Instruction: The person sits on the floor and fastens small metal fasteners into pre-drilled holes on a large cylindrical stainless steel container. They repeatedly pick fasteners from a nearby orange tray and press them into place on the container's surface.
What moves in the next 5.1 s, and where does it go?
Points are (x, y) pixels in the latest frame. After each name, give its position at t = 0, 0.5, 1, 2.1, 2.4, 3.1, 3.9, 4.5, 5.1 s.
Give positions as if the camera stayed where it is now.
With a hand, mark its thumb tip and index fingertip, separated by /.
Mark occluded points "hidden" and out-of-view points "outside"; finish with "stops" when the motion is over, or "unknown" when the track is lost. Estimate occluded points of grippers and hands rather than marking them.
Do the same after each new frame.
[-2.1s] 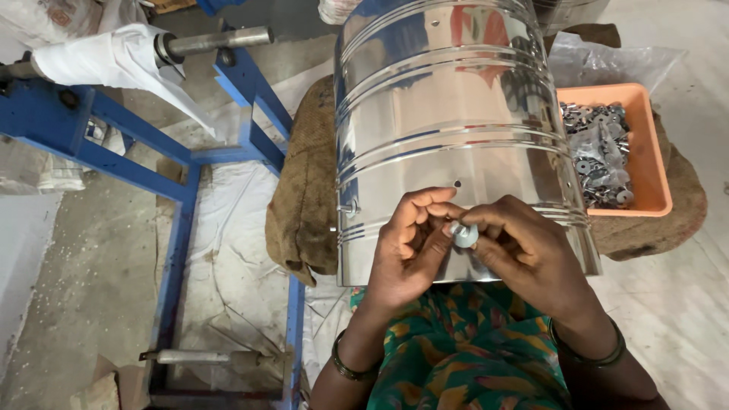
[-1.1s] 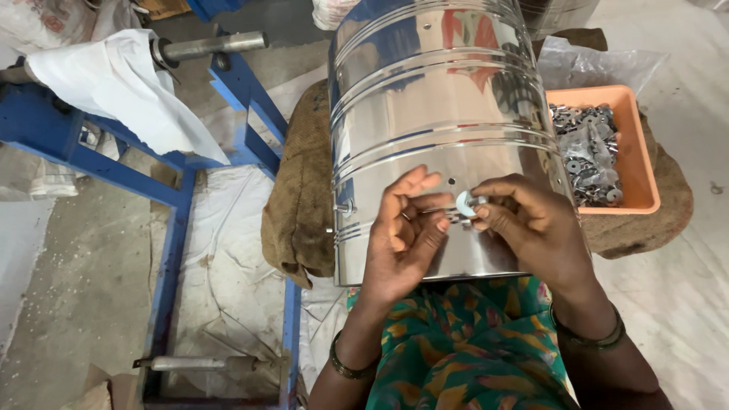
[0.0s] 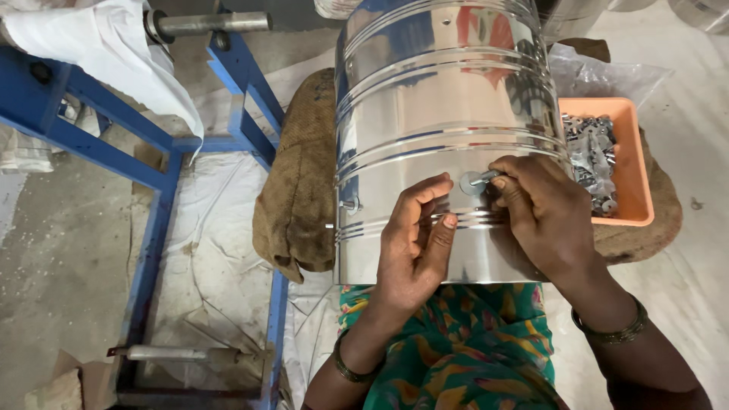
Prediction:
large stainless steel cylinder: (450, 137) (450, 137) (450, 137) (464, 132) (461, 133) (465, 137) (473, 125) (458, 132) (458, 131)
steel bolt with washer: (478, 181) (466, 186) hidden (469, 160) (468, 160) (470, 166) (484, 173) (472, 177) (473, 179)
left hand: (451, 218)/(446, 185) (449, 216)/(448, 186) (459, 216)/(463, 175) (494, 221)/(476, 165) (492, 222)/(472, 165) (496, 229)/(475, 172) (480, 212)/(466, 169) (476, 188)/(472, 175) (481, 186)/(473, 177)
right hand: (502, 179)/(496, 164) (490, 191)/(475, 171) (496, 183)/(474, 164) (571, 240)/(569, 235) (596, 192)/(596, 187) (547, 168)/(545, 165) (630, 394)/(606, 385) (485, 218)/(470, 207) (496, 222)/(479, 212)

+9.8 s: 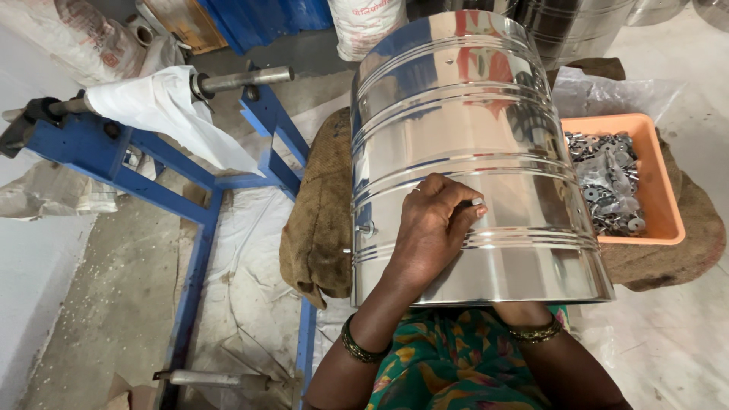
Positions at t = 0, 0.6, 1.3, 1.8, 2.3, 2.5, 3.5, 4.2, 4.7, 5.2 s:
large stainless steel cylinder: (469, 157) (468, 157) (466, 156) (468, 159) (463, 167) (457, 162) (447, 176) (455, 168) (466, 175) (470, 166)
steel bolt with washer: (476, 202) (477, 201) (475, 201) (475, 204) (459, 208) (448, 209) (406, 222) (350, 237) (353, 234) (355, 231)
left hand: (482, 211)/(476, 201) (480, 209)/(477, 199) (482, 207)/(479, 192) (480, 211)/(479, 199) (464, 216)/(461, 202) (451, 219)/(450, 205) (404, 221)/(405, 214) (346, 239)/(350, 233) (397, 229)/(393, 210) (470, 247)/(452, 201)
right hand: (508, 242)/(486, 231) (505, 242)/(482, 229) (508, 242)/(484, 228) (511, 241)/(485, 229) (503, 250)/(487, 240) (512, 294)/(502, 304) (554, 294)/(554, 288) (594, 275)/(595, 241) (585, 285)/(597, 242) (571, 313)/(578, 247)

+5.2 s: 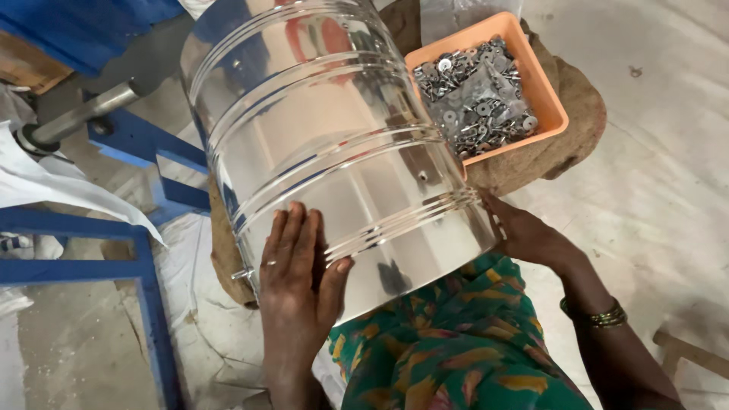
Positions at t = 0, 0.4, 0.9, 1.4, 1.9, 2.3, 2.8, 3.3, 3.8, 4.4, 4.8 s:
left hand: (345, 258)/(310, 216) (343, 259)/(303, 219) (337, 262)/(315, 227) (340, 265)/(320, 239) (340, 270)/(317, 242) (339, 272)/(316, 248) stops
right hand: (488, 249)/(477, 184) (511, 179)/(506, 163) (499, 119)/(499, 114) (466, 121)/(464, 119) (536, 91)/(535, 90) (492, 112)/(495, 112) (475, 128)/(485, 113) (490, 123)/(488, 115) (483, 125)/(486, 121) (495, 112)/(495, 112) (486, 122)/(486, 122)

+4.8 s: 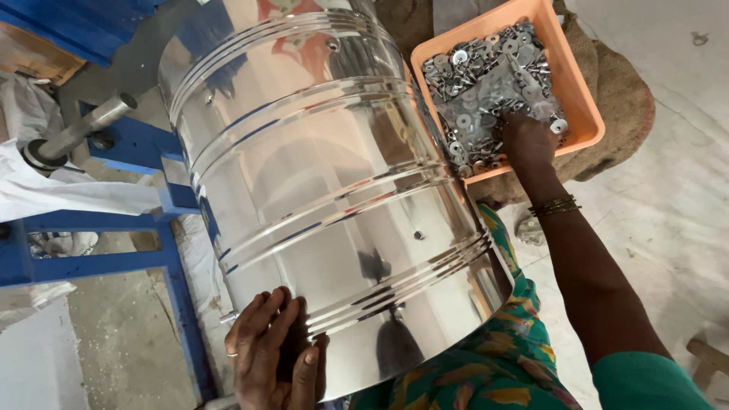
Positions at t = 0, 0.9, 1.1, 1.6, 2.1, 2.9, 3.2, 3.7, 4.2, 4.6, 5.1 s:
large stainless steel cylinder: (330, 196) (327, 196) (328, 194) (330, 191) (320, 186) (307, 209) stops
steel bolt: hidden hidden hidden hidden (500, 124) (304, 338) (328, 285) (310, 270) (281, 288) (292, 282) (297, 283)
flat metal washer: hidden hidden hidden hidden (497, 101) (268, 350) (277, 339) (268, 322) (276, 313) (287, 305) (285, 305)
left hand: (314, 338)/(295, 307) (306, 334)/(291, 305) (306, 334)/(293, 305) (309, 333)/(292, 299) (312, 340)/(289, 307) (283, 345)/(286, 336) (278, 341)/(286, 329) (268, 317)/(272, 309) (276, 292)/(283, 288) (283, 278)/(285, 276) (281, 282)/(278, 269)
right hand: (506, 125)/(506, 124) (536, 100)/(536, 107) (524, 104)/(526, 104) (520, 103)/(521, 102) (515, 97)/(491, 96) (282, 341)/(291, 333) (315, 291)/(293, 281) (307, 270)/(293, 261) (290, 298)/(272, 296) (291, 287)/(274, 277) (293, 289)/(270, 281)

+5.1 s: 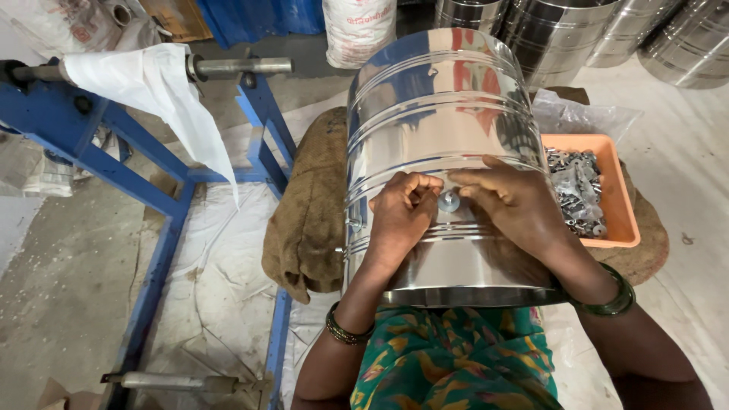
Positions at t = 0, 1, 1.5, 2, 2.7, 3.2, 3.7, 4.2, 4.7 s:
steel bolt: (449, 199) (448, 195) (450, 199) (450, 198) (452, 199) (470, 195) stops
left hand: (437, 193)/(439, 183) (451, 204)/(450, 190) (457, 208)/(449, 197) (458, 210)/(451, 199) (461, 209)/(453, 198) (475, 206)/(467, 194) stops
right hand: (467, 190)/(455, 176) (477, 251)/(473, 242) (505, 246)/(488, 235) (506, 241)/(486, 229) (505, 238)/(483, 225) (492, 238)/(482, 233) (487, 237)/(475, 232) (483, 237)/(468, 231) (483, 237)/(465, 230)

